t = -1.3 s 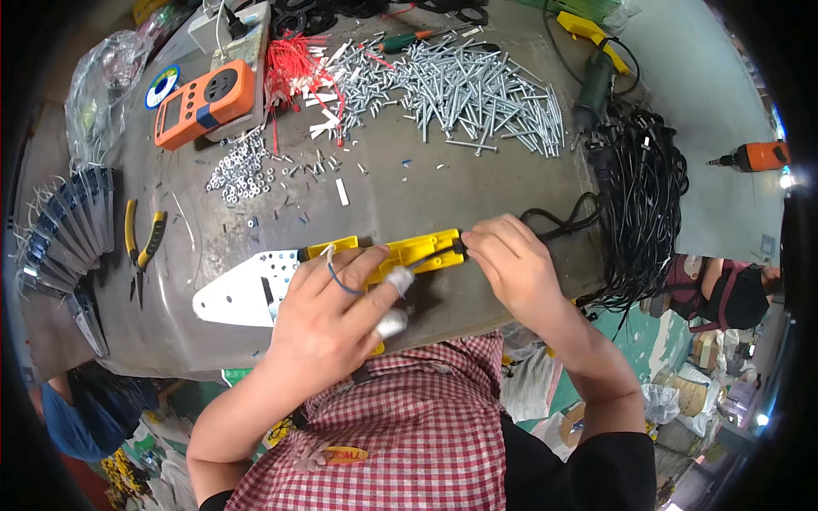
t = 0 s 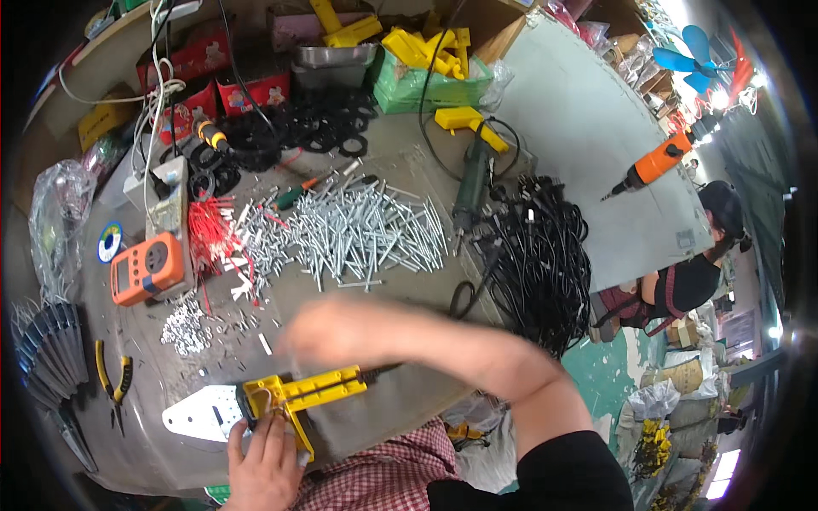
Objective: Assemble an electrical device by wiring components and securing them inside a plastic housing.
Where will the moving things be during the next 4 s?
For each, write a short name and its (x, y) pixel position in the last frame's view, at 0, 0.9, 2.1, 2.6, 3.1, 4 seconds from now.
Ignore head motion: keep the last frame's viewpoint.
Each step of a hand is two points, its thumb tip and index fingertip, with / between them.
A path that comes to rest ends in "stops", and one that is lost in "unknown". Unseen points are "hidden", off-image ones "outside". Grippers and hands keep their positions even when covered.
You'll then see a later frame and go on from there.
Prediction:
yellow plastic housing cover: (470, 125) (470, 125) (480, 342) (317, 412) (299, 400) (292, 407)
yellow housing base with metal heating plate: (262, 400) (278, 397) (287, 392) (262, 403) (250, 395) (249, 414)
left hand: (300, 462)/(286, 434) (314, 465)/(298, 434) (318, 463)/(303, 432) (286, 488)/(277, 466) (263, 412)/(235, 372) (237, 338)/(234, 320)
right hand: (310, 325)/(298, 315) (382, 218)/(374, 213) (387, 386)/(375, 339) (342, 397)/(309, 363) (337, 394)/(321, 363) (276, 326)/(268, 320)

